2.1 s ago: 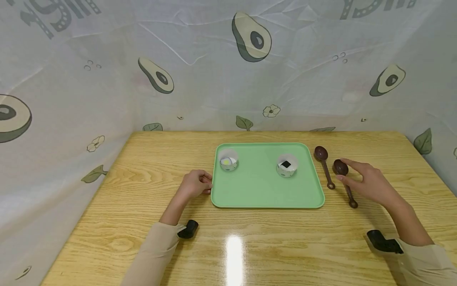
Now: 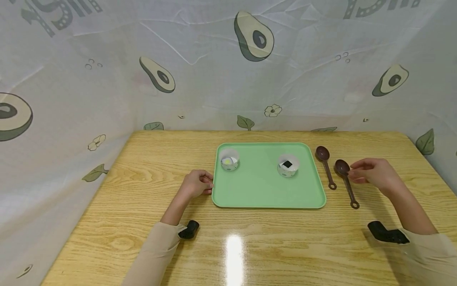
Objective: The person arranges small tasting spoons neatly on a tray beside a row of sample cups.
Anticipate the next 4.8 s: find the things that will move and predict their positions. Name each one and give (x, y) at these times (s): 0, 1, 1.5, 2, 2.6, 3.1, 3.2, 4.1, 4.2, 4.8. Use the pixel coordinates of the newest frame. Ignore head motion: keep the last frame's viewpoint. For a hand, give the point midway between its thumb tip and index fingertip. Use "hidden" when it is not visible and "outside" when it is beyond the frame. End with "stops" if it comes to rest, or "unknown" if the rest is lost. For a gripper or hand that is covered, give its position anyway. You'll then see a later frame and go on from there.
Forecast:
dark brown plastic spoon: (348, 184) (348, 184) (347, 184) (347, 183) (347, 184) (347, 181) (347, 180) (343, 174) (341, 172) (332, 171)
right hand: (344, 169) (343, 178) (342, 180) (340, 180) (341, 180) (342, 177) (342, 177) (338, 170) (337, 169) (327, 167)

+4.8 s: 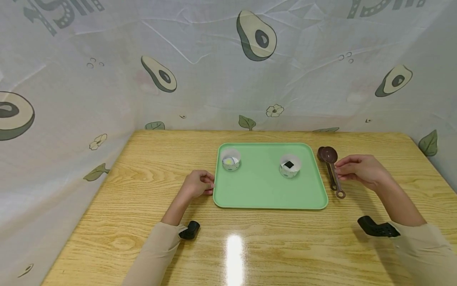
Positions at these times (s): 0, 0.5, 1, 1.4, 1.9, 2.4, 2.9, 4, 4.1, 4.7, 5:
dark brown plastic spoon: (334, 172) (324, 171) (315, 171) (310, 170) (300, 169) (294, 169) (290, 169) (280, 168) (278, 168) (269, 170) (264, 170)
right hand: (329, 168) (319, 167) (310, 166) (305, 165) (296, 166) (290, 165) (286, 165) (276, 163) (274, 163) (265, 166) (260, 166)

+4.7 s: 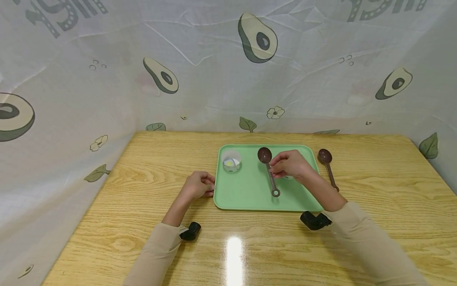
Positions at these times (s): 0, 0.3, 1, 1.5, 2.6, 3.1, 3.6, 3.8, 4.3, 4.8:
dark brown plastic spoon: (269, 172) (265, 172) (256, 176) (253, 179) stops
right hand: (266, 167) (261, 168) (252, 173) (249, 176) (249, 175) (250, 172) (251, 170) (251, 170) (256, 164) (268, 158)

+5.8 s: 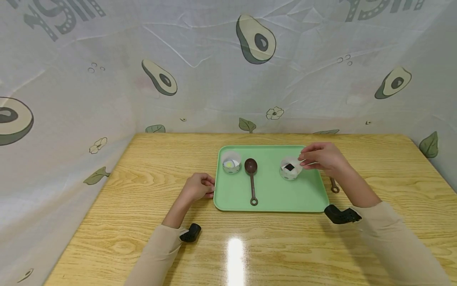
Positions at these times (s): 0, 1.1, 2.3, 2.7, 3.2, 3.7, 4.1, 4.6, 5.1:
right hand: (295, 155) (317, 154) (324, 157) (325, 159) (327, 162) (326, 164) (324, 166) stops

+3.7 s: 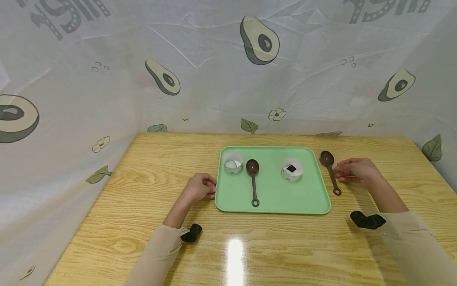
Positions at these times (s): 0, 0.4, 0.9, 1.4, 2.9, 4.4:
dark brown plastic spoon: (331, 172) (332, 173) (331, 172) (331, 173) (331, 173) (322, 171)
right hand: (328, 166) (326, 168) (325, 169) (324, 170) (325, 169) (317, 168)

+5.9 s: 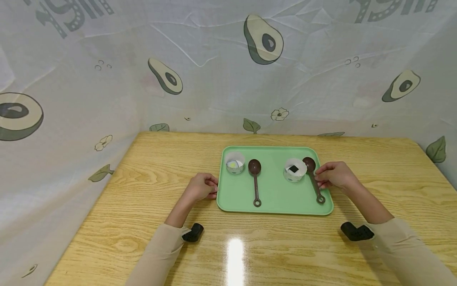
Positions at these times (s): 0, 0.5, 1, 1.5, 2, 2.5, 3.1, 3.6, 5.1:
right hand: (310, 176) (311, 175) (317, 173) (331, 172) (343, 171) (349, 165) (354, 156) (346, 162) unknown

